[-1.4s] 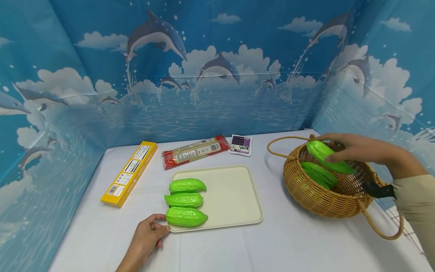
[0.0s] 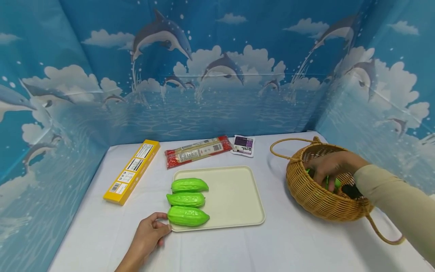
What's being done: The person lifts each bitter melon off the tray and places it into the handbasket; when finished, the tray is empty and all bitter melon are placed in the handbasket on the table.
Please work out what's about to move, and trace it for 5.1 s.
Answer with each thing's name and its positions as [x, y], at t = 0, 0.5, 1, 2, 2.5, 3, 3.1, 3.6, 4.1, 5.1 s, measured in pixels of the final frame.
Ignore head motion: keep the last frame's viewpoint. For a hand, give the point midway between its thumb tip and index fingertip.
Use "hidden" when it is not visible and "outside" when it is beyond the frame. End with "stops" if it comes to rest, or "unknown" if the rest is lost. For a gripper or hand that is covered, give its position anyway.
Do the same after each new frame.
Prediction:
green bitter melon: [190, 185] [190, 185] [190, 185] [190, 185] [190, 185] [190, 185] [190, 185] [189, 185] [190, 183] [211, 176]
right hand: [311, 178] [313, 170] [333, 141] [254, 151] [209, 169] [196, 175] [194, 177] [193, 182] [194, 180] [216, 174]

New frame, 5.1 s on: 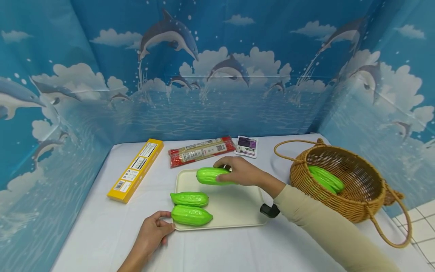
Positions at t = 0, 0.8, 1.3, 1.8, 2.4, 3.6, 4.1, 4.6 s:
green bitter melon: [215, 176] [261, 162] [304, 149] [336, 157] [332, 177] [323, 184] stops
right hand: [221, 174] [267, 158] [310, 143] [338, 146] [332, 164] [319, 175] [327, 166] [348, 128]

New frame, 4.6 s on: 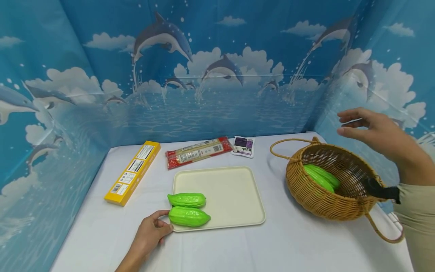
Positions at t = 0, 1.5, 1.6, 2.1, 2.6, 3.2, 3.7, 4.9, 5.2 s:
green bitter melon: [187, 200] [187, 200] [187, 200] [187, 200] [187, 200] [189, 195] [194, 193] [219, 196] [234, 194]
right hand: [341, 123] [206, 183] [202, 185] [193, 193] [193, 200] [195, 194] [200, 193] [227, 196] [241, 195]

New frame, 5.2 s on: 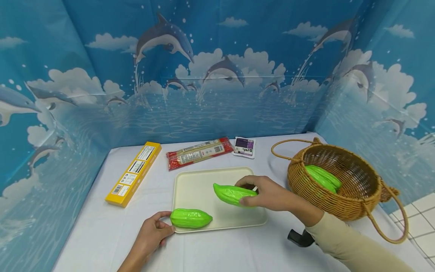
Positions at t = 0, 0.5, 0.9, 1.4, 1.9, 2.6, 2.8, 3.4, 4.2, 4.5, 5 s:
green bitter melon: [237, 195] [268, 179] [299, 162] [328, 154] [337, 160] [326, 170] stops
right hand: [244, 196] [275, 179] [307, 161] [332, 149] [337, 156] [325, 165] [324, 167] [327, 164] [340, 145] [326, 144] [289, 155]

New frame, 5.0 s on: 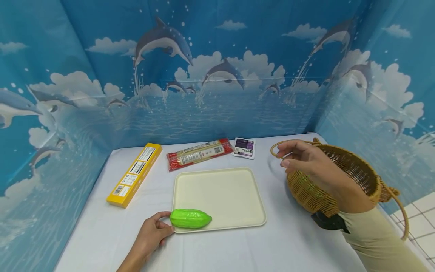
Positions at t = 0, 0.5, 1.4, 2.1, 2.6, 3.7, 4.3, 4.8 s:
green bitter melon: [190, 218] [190, 218] [190, 218] [189, 218] [191, 216] [199, 212] [203, 214] [229, 209]
right hand: [287, 155] [245, 170] [202, 209] [194, 218] [194, 217] [202, 213] [207, 217] [232, 210]

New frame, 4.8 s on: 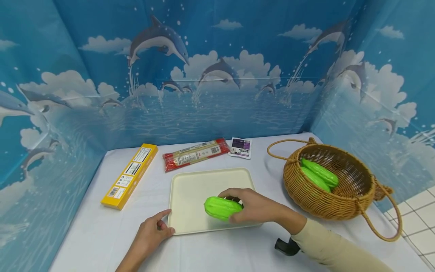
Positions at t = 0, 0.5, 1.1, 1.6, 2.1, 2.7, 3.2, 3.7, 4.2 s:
green bitter melon: [226, 209] [259, 193] [302, 162] [328, 148] [335, 145] [332, 158] [331, 162] [327, 163] [325, 163]
right hand: [230, 209] [261, 190] [306, 158] [330, 142] [337, 140] [331, 153] [332, 157] stops

